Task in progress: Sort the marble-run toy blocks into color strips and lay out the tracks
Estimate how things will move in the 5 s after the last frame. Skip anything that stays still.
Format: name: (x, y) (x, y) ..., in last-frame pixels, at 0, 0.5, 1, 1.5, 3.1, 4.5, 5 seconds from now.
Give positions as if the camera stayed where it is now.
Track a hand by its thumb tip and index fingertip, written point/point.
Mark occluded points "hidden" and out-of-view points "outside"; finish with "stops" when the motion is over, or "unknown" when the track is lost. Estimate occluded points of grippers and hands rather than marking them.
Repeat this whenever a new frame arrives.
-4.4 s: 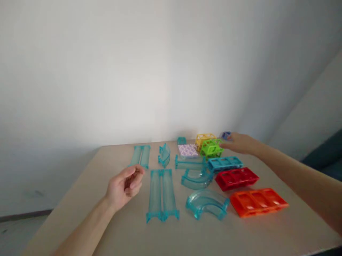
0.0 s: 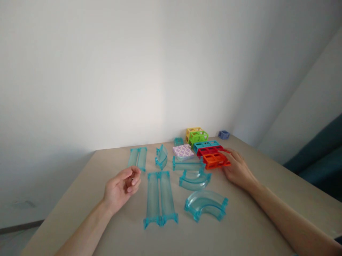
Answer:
light blue cube block: (214, 144) (215, 145) (215, 145) (215, 145) (72, 170) (135, 181) (126, 174)
light blue cube block: (207, 146) (207, 146) (207, 146) (207, 146) (78, 191) (131, 200) (126, 198)
light blue cube block: (199, 147) (199, 148) (199, 148) (199, 148) (83, 212) (126, 224) (125, 223)
red cube block: (218, 149) (220, 150) (220, 150) (220, 150) (99, 166) (151, 181) (145, 176)
red cube block: (211, 151) (212, 152) (212, 152) (212, 152) (97, 195) (149, 201) (144, 197)
red cube block: (202, 152) (203, 153) (203, 153) (203, 153) (102, 216) (145, 225) (144, 221)
orange cube block: (224, 158) (229, 159) (229, 159) (229, 159) (123, 169) (167, 182) (162, 173)
orange cube block: (217, 160) (220, 161) (220, 161) (220, 161) (123, 200) (166, 203) (163, 193)
orange cube block: (209, 161) (210, 163) (210, 163) (210, 163) (125, 226) (164, 229) (165, 221)
clear teal wide curved track: (206, 203) (205, 204) (193, 190) (210, 190) stops
clear teal curved track: (194, 181) (194, 181) (190, 173) (199, 173) stops
clear teal straight track: (153, 199) (154, 195) (160, 184) (164, 179) stops
clear teal straight track: (167, 198) (167, 194) (171, 183) (178, 174) stops
left hand: (133, 171)/(139, 174) (156, 227)/(166, 184) (155, 194)/(153, 169) (153, 187)/(153, 169) unknown
right hand: (223, 163)/(219, 152) (218, 228)/(206, 195) (200, 189)/(195, 176) (214, 179)/(209, 166) (131, 176)/(127, 172) (159, 197)/(159, 180) (162, 209)/(154, 181)

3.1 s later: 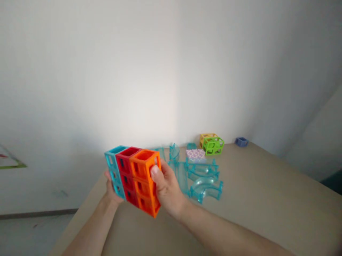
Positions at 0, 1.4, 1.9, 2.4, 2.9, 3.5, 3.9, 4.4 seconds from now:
light blue cube block: (115, 157) (154, 175) (146, 169) (126, 164) stops
light blue cube block: (115, 175) (149, 193) (146, 189) (143, 200) (142, 200) (143, 206) (142, 209) (142, 209)
light blue cube block: (119, 190) (145, 213) (145, 209) (144, 221) (144, 223) (146, 230) (145, 235) (145, 235)
red cube block: (129, 159) (166, 179) (161, 173) (156, 178) (155, 178) (155, 180) (145, 170) (139, 173)
red cube block: (127, 181) (164, 197) (161, 191) (158, 196) (158, 196) (160, 200) stops
red cube block: (131, 196) (161, 217) (161, 212) (161, 218) (161, 219) (164, 222) (163, 226) (163, 225)
orange cube block: (145, 163) (181, 182) (176, 172) (170, 175) (169, 175) stops
orange cube block: (146, 186) (180, 200) (177, 190) (174, 192) (173, 192) (175, 194) stops
orange cube block: (149, 205) (178, 222) (179, 213) (178, 213) (178, 214) (182, 215) stops
right hand: (156, 163)/(151, 164) (174, 190)/(174, 177) (177, 198)/(169, 176) (176, 200)/(167, 178) (177, 198)/(167, 178) (174, 194)/(167, 181) (173, 197)/(167, 185) (173, 196)/(168, 185)

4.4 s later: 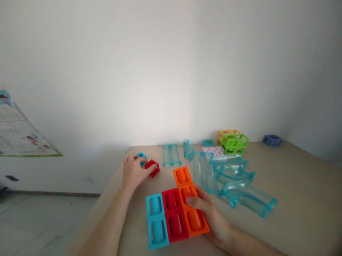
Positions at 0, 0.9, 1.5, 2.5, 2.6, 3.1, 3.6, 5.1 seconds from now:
light blue cube block: (155, 206) (155, 206) (154, 215) (152, 224) (153, 223) (154, 209) (155, 210) (153, 214)
light blue cube block: (158, 233) (158, 233) (159, 241) (159, 248) (159, 248) (158, 238) stops
red cube block: (152, 169) (152, 157) (151, 157) (151, 157) (151, 157) (151, 157) (151, 157) (149, 154)
red cube block: (172, 201) (172, 201) (170, 207) (170, 212) (170, 212) (172, 203) (172, 203) (170, 206)
red cube block: (177, 226) (177, 227) (178, 233) (179, 240) (180, 239) (178, 229) (178, 230) (178, 233)
orange cube block: (183, 176) (183, 176) (185, 180) (126, 157) (130, 161) (133, 160) (135, 159) hidden
left hand: (154, 165)/(147, 163) (148, 152)/(144, 155) (162, 170)/(169, 173) (129, 153)/(127, 161) (132, 157)/(126, 163) (144, 158)/(143, 163) (138, 159)/(135, 154) (148, 156)/(147, 154)
right hand: (188, 198)/(182, 185) (188, 198)/(183, 185) (186, 204)/(177, 189) (187, 207)/(177, 193) (187, 206)/(177, 193) (189, 199)/(181, 187) (188, 199)/(181, 188) (188, 202)/(180, 189)

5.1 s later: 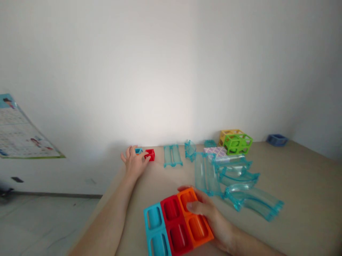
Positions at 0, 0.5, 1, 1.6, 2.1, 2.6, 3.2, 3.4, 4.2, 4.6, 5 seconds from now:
light blue cube block: (153, 218) (158, 208) (158, 196) (154, 205) (147, 221) (145, 223) (146, 223) (148, 220) (157, 216) (160, 231) (161, 226)
light blue cube block: (159, 245) (161, 236) (158, 217) (156, 230) (154, 248) (153, 247) (153, 248) (154, 246) (175, 231) (180, 241) (182, 236)
red cube block: (171, 209) (175, 202) (175, 194) (171, 201) (164, 209) (163, 210) (163, 210) (164, 207) (167, 195) (161, 198) (151, 177)
red cube block: (179, 238) (180, 230) (176, 216) (176, 225) (173, 234) (172, 237) (172, 237) (173, 234) (183, 204) (184, 210) (184, 206)
orange cube block: (188, 201) (192, 198) (191, 192) (188, 197) (180, 197) (168, 178) (145, 166) stops
orange cube block: (199, 229) (201, 225) (195, 217) (195, 222) (191, 220) (188, 221) (189, 221) (190, 219) (188, 186) (187, 188) (187, 185)
left hand: (149, 157)/(148, 155) (147, 161)/(150, 161) (166, 186)/(168, 190) (161, 189)/(170, 191) (171, 196)/(173, 199) (163, 174)/(165, 180) (150, 166)/(143, 168) (145, 163)/(140, 162) (162, 192)/(165, 191) (159, 192)/(162, 187) (146, 172)/(152, 169)
right hand: (189, 205)/(181, 191) (192, 200)/(186, 186) (187, 195)/(186, 186) (185, 199)/(181, 195) (181, 217)/(175, 196) (179, 214)/(173, 197) (180, 216)/(175, 199) (181, 214)/(177, 197) (180, 210)/(173, 191) (180, 209)/(172, 197) (181, 204)/(177, 199)

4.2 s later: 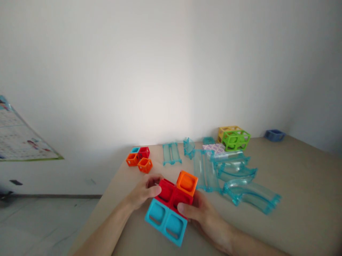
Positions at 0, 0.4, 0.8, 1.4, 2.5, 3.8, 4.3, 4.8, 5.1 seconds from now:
light blue cube block: (157, 213) (159, 228) (160, 223) (160, 223) (163, 204) (117, 192) (114, 193) stops
light blue cube block: (175, 228) (180, 237) (181, 232) (181, 232) (180, 216) (181, 220) (183, 225) stops
red cube block: (166, 192) (161, 196) (150, 176) (128, 173) stops
red cube block: (182, 201) (183, 207) (183, 202) (183, 203) (185, 192) (184, 194) (182, 196) stops
orange cube block: (187, 183) (186, 185) (186, 182) (185, 182) (190, 177) (187, 176) (178, 176) (160, 178) (147, 173)
left hand: (161, 190)/(164, 188) (158, 190)/(162, 185) (145, 171)/(150, 168) (133, 167)/(126, 168) (164, 202)/(160, 199) (131, 174)/(124, 172) (175, 170)/(179, 176) (161, 170)/(159, 174) (150, 173)/(144, 174)
right hand: (179, 207)/(172, 188) (179, 205)/(172, 194) (180, 201)/(176, 196) (180, 202)/(178, 199) (180, 196)/(177, 187) (180, 199)/(178, 190) (179, 198)/(175, 193) (180, 199)/(178, 196) (179, 198)/(179, 197)

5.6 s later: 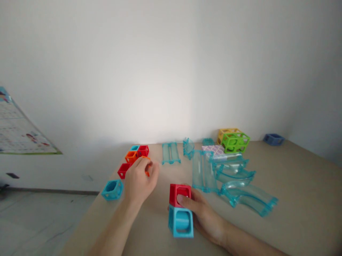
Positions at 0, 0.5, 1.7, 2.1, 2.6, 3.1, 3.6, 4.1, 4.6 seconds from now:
light blue cube block: (181, 222) (179, 224) (179, 218) (179, 212) (140, 216) (96, 221) stops
red cube block: (181, 195) (180, 196) (139, 201) (136, 203) stops
clear teal wide curved track: (249, 196) (249, 196) (249, 196) (249, 196) (249, 196) (249, 196) (249, 196) (282, 202) (282, 203)
clear teal curved track: (235, 175) (235, 175) (235, 175) (235, 175) (235, 175) (235, 175) (235, 175) (257, 175) (260, 176)
clear teal straight track: (198, 171) (198, 171) (198, 171) (198, 171) (198, 171) (198, 171) (199, 168) (219, 170) (219, 172)
clear teal straight track: (208, 171) (208, 171) (208, 171) (208, 171) (208, 171) (208, 171) (207, 161) (227, 161) (229, 162)
clear teal straight track: (229, 160) (229, 160) (229, 160) (229, 160) (229, 160) (229, 160) (229, 160) (250, 159) (252, 160)
clear teal straight track: (166, 153) (166, 153) (166, 153) (166, 153) (166, 153) (166, 153) (174, 149) (197, 149) (199, 154)
clear teal straight track: (175, 153) (175, 153) (175, 153) (175, 153) (175, 153) (175, 153) (182, 150) (206, 149) (208, 153)
clear teal short curved track: (188, 148) (188, 148) (188, 148) (188, 148) (188, 148) (188, 148) (188, 148) (210, 141) (211, 143)
pink lattice plate: (213, 150) (213, 150) (213, 150) (213, 150) (213, 150) (213, 150) (213, 150) (224, 150) (226, 150)
left hand: (157, 164)/(155, 168) (182, 185)/(180, 188) (146, 189)/(138, 195) (186, 213)/(184, 195) unknown
right hand: (177, 196)/(176, 196) (175, 212)/(172, 189) (175, 215)/(171, 190) (177, 209)/(175, 185) (175, 221)/(171, 200) (179, 208)/(177, 206) (202, 180)/(201, 164) (226, 175)/(223, 165) (224, 176)/(222, 163)

